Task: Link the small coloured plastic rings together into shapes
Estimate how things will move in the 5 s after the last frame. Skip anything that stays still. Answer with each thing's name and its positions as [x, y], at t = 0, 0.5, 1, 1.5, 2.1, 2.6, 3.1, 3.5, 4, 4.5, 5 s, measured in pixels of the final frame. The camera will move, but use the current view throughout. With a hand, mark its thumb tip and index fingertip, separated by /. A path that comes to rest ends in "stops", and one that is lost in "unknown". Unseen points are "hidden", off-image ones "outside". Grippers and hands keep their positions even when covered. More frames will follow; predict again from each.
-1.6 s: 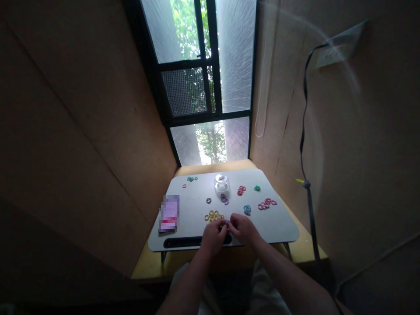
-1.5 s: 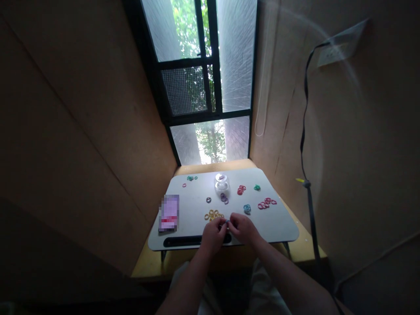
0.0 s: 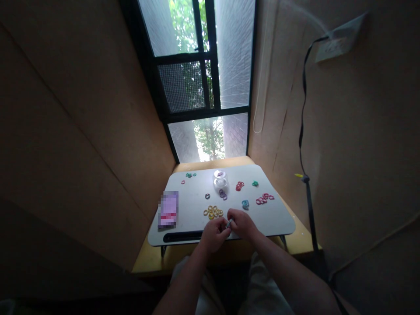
small purple plastic rings: [229, 223] [228, 222] [227, 221] [227, 219] stops
left hand: [229, 229]/[225, 232] [227, 225]/[224, 230] [225, 221]/[227, 225] [224, 218]/[225, 221] [225, 218]/[224, 219] [224, 219]/[224, 219] [225, 219]/[224, 219] [224, 218]/[224, 219] [221, 217]/[222, 217] [219, 215]/[220, 216] [223, 216]/[225, 216]
right hand: [233, 222]/[230, 221] [232, 220]/[229, 221] [231, 220]/[229, 221] [229, 220]/[230, 223] [229, 220]/[229, 223] [228, 220]/[229, 222] [229, 219]/[229, 221] [229, 219]/[228, 221] [229, 220]/[228, 223] [226, 225]/[228, 228] [224, 217]/[227, 220]

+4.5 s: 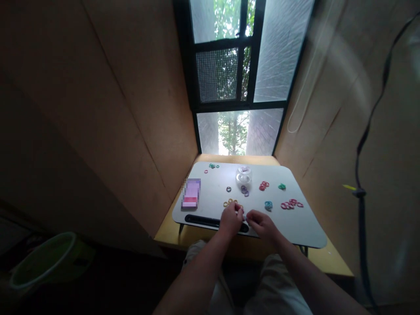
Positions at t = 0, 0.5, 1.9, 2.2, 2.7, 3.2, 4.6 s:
left hand: [240, 210]/[241, 210] [244, 211]/[246, 211] [244, 214]/[245, 214] [244, 215]/[245, 216] [242, 213]/[240, 215] [243, 218]/[238, 222] [243, 211]/[243, 214]

